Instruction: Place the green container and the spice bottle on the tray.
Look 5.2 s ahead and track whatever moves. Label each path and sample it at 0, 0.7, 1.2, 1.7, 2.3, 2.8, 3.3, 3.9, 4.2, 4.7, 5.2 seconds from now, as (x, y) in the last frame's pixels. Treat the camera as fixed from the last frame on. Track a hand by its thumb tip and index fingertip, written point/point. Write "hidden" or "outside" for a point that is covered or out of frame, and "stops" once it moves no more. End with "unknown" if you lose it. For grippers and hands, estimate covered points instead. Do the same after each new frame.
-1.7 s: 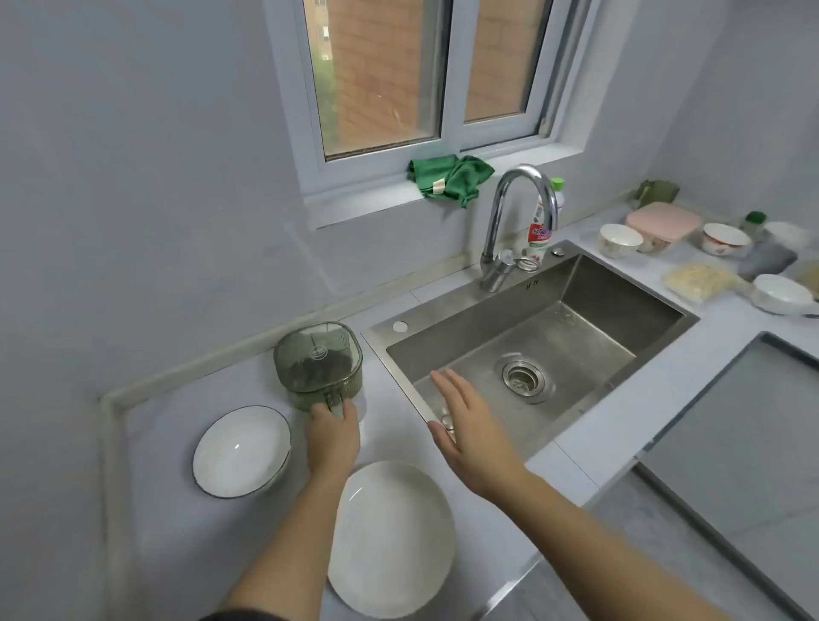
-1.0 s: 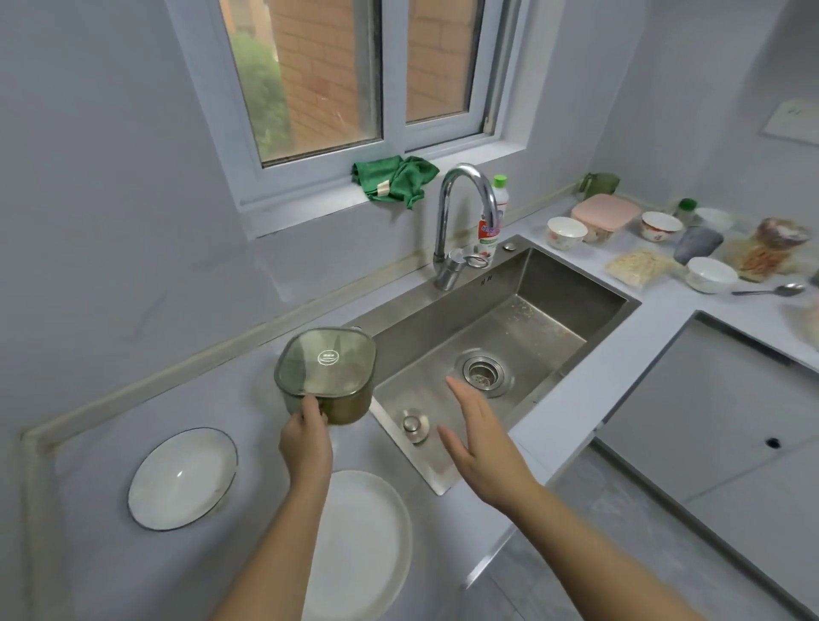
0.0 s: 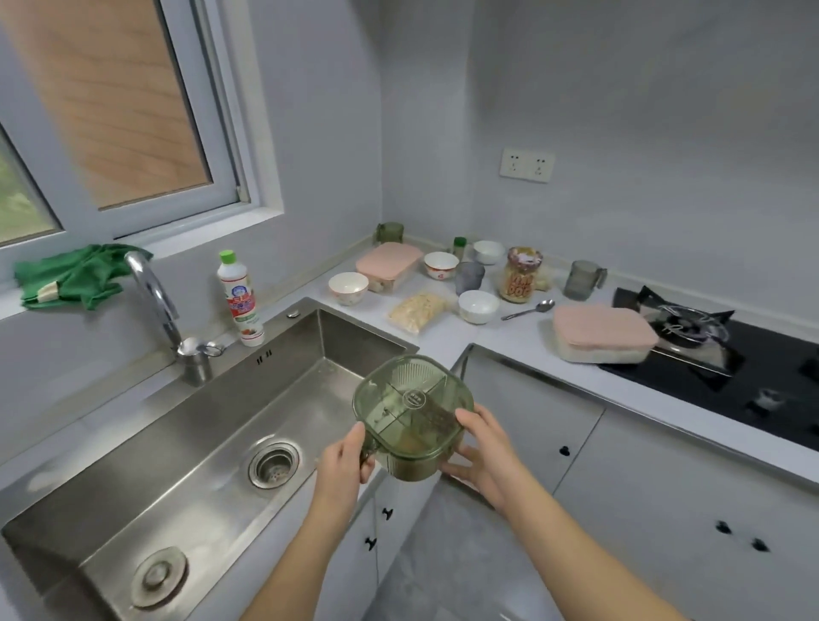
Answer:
green lidded container with handle: (413, 417) (473, 272) (462, 222) (453, 189) (443, 192) (475, 209) (575, 257) outside outside outside outside
spice bottle with green cap: (458, 248) (458, 248) (458, 248) (458, 248) (468, 224) (536, 236) (642, 276) outside outside outside outside
left hand: (363, 424)/(368, 461) (438, 274)/(441, 296) (437, 225)/(439, 248) (416, 218)/(430, 230) (407, 223)/(421, 226) (441, 226)/(449, 244) (530, 264)/(539, 286) outside outside outside outside
right hand: (454, 414)/(451, 403) (499, 280)/(497, 277) (483, 231)/(475, 237) (460, 244)/(469, 235) (461, 225)/(465, 221) (525, 240)/(525, 237) (624, 279)/(630, 275) outside outside outside outside

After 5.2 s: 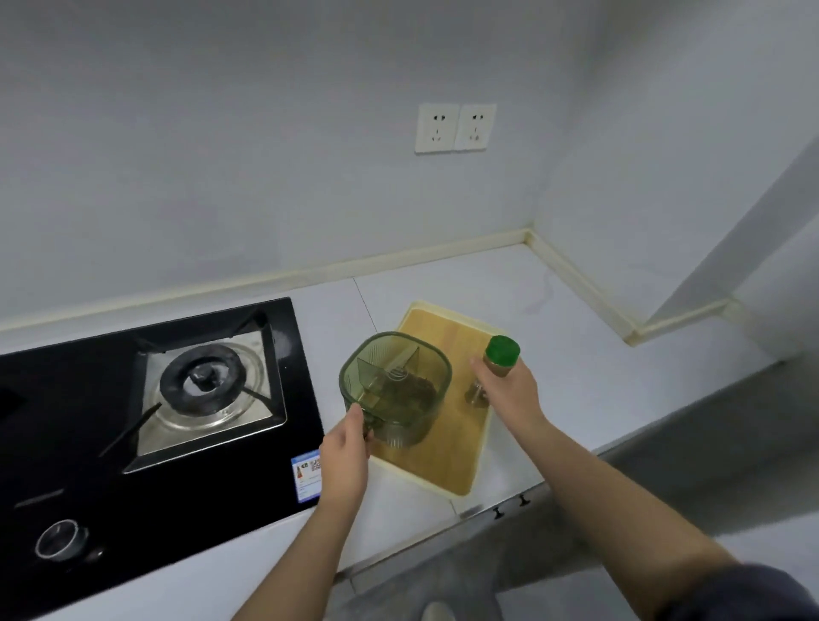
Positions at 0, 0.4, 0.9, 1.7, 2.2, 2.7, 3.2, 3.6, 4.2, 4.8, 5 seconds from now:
green lidded container with handle: (397, 387) (396, 379) (409, 387) (372, 266) stops
spice bottle with green cap: (493, 369) (498, 337) (502, 334) (509, 326) (518, 327) (519, 326) (476, 292) stops
wood-pattern tray: (433, 399) (433, 399) (433, 399) (434, 384) (433, 351) (433, 346) (421, 338) (409, 321) (401, 305) stops
left hand: (354, 405)/(370, 440) (359, 407)/(374, 432) (375, 414)/(386, 446) (360, 406)/(356, 417) (343, 330)/(327, 338) (385, 379)/(354, 367) (385, 422)/(377, 416) (362, 377)/(353, 375) (355, 355)/(346, 355) (348, 347)/(339, 349) (366, 334)/(339, 335)
right hand: (471, 354)/(479, 362) (479, 341)/(490, 336) (488, 341)/(497, 335) (495, 332)/(504, 329) (503, 337)/(515, 329) (505, 340)/(513, 330) (509, 345)/(511, 349) (489, 336)/(493, 336) (477, 318)/(482, 317) (471, 315)/(476, 313) (463, 313)/(469, 299)

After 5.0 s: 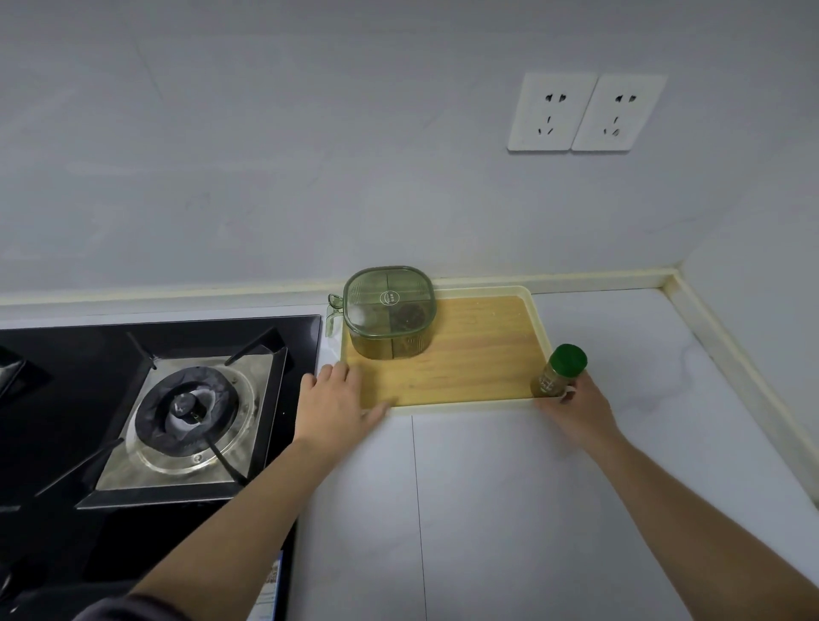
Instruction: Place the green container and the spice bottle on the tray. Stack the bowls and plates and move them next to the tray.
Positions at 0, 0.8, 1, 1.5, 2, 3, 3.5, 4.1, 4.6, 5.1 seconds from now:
left hand: (385, 398)/(354, 388) (396, 344)/(421, 324) (405, 349)/(427, 319) (369, 512)/(371, 469) outside unknown
right hand: (534, 395)/(550, 375) (540, 383)/(553, 381) (539, 390)/(561, 373) (464, 491)/(468, 455) outside unknown

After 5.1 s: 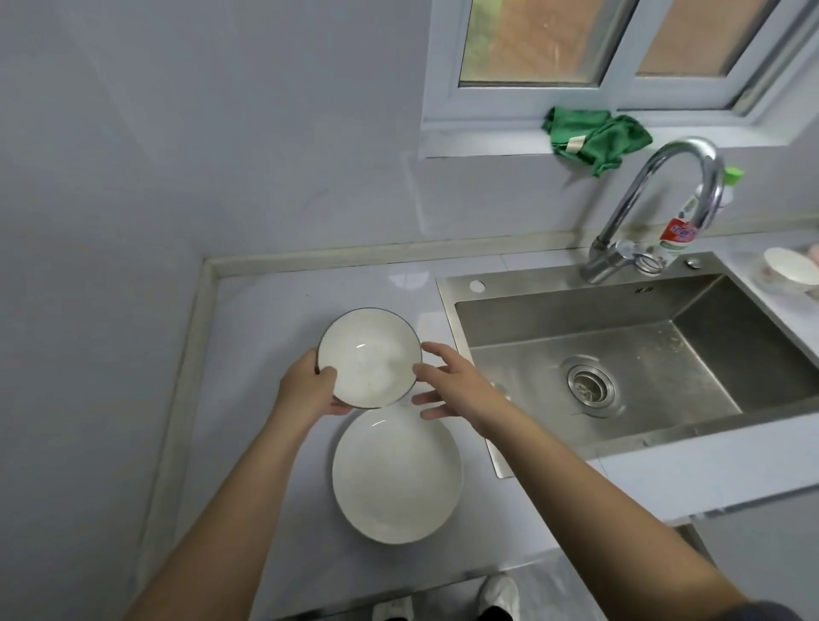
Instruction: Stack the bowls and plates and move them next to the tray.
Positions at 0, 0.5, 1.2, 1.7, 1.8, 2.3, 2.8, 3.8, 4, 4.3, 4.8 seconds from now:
white bowl with black rim: (370, 357) (405, 446) (397, 461) (397, 462) (403, 455) (539, 456) outside outside hidden hidden hidden
white plate: (397, 472) (397, 472) (397, 472) (396, 477) (399, 472) (526, 472) outside outside outside hidden hidden
left hand: (322, 377)/(335, 355) (350, 449)/(371, 449) (342, 465)/(360, 466) (355, 458)/(356, 455) (362, 449)/(361, 448) (504, 430)/(481, 424) outside outside unknown
right hand: (416, 368)/(416, 350) (458, 461)/(433, 437) (448, 476)/(427, 450) (442, 465)/(445, 452) (447, 461)/(448, 449) (599, 456)/(596, 448) outside unknown

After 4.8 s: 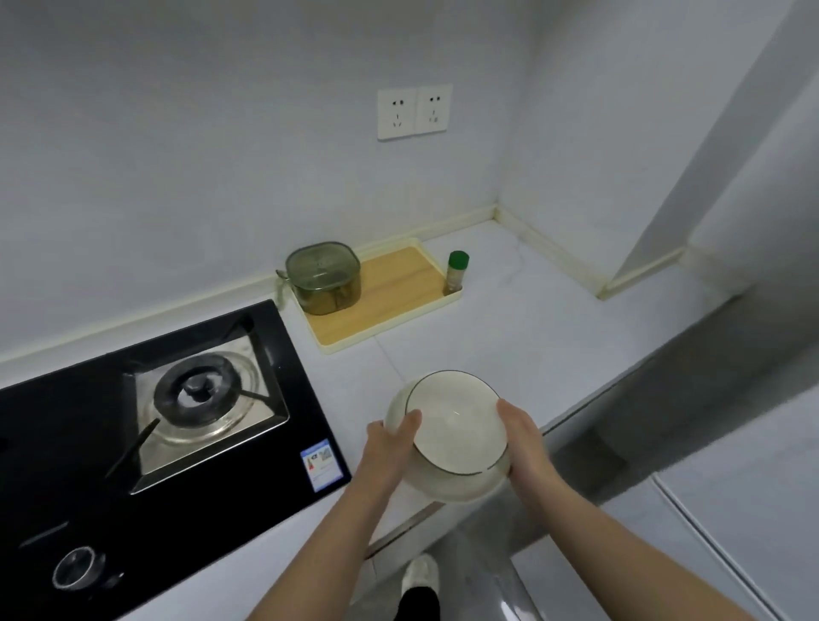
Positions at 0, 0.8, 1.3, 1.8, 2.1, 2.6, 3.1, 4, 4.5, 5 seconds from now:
white bowl with black rim: (456, 421) (526, 305) (523, 302) (524, 299) (525, 276) (511, 238) (500, 220) stops
white plate: (449, 444) (520, 322) (518, 319) (519, 315) (520, 292) (508, 253) (497, 233) stops
left hand: (414, 406)/(389, 418) (498, 296)/(478, 313) (494, 298)/(483, 316) (488, 325)/(491, 326) (486, 303)/(490, 294) (484, 263)/(487, 262) (473, 244)/(473, 243) (485, 265)/(477, 259) (411, 317)/(419, 318) (323, 336)/(317, 335)
right hand: (497, 398)/(482, 403) (556, 300)/(548, 309) (552, 297)/(544, 302) (556, 333)/(548, 330) (556, 312)/(546, 305) (537, 268)/(529, 266) (525, 248)/(517, 246) (526, 255)/(520, 260) (467, 296)/(467, 288) (446, 285)/(452, 286)

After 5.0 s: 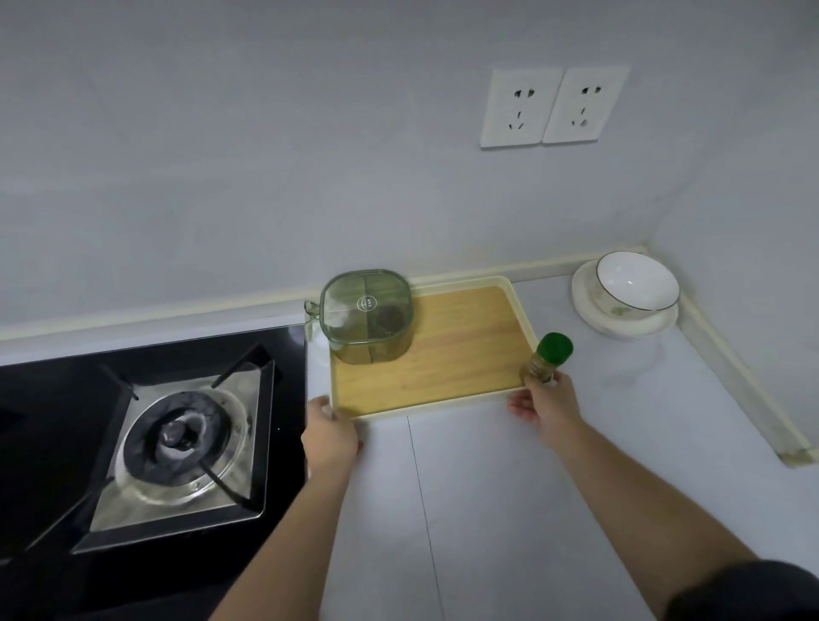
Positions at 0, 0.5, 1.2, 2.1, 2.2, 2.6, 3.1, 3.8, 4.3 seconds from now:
wood-pattern tray: (431, 346) (435, 345) (484, 338) (497, 330) (497, 330) (497, 330) hidden hidden hidden
left hand: (331, 413)/(327, 402) (339, 417)/(342, 398) (397, 415)/(398, 389) (345, 451)/(355, 445) (276, 499)/(290, 490) outside unknown
right hand: (523, 374)/(533, 372) (530, 378)/(540, 371) (585, 373)/(589, 363) (445, 421)/(437, 421) (385, 458)/(373, 455) outside outside unknown

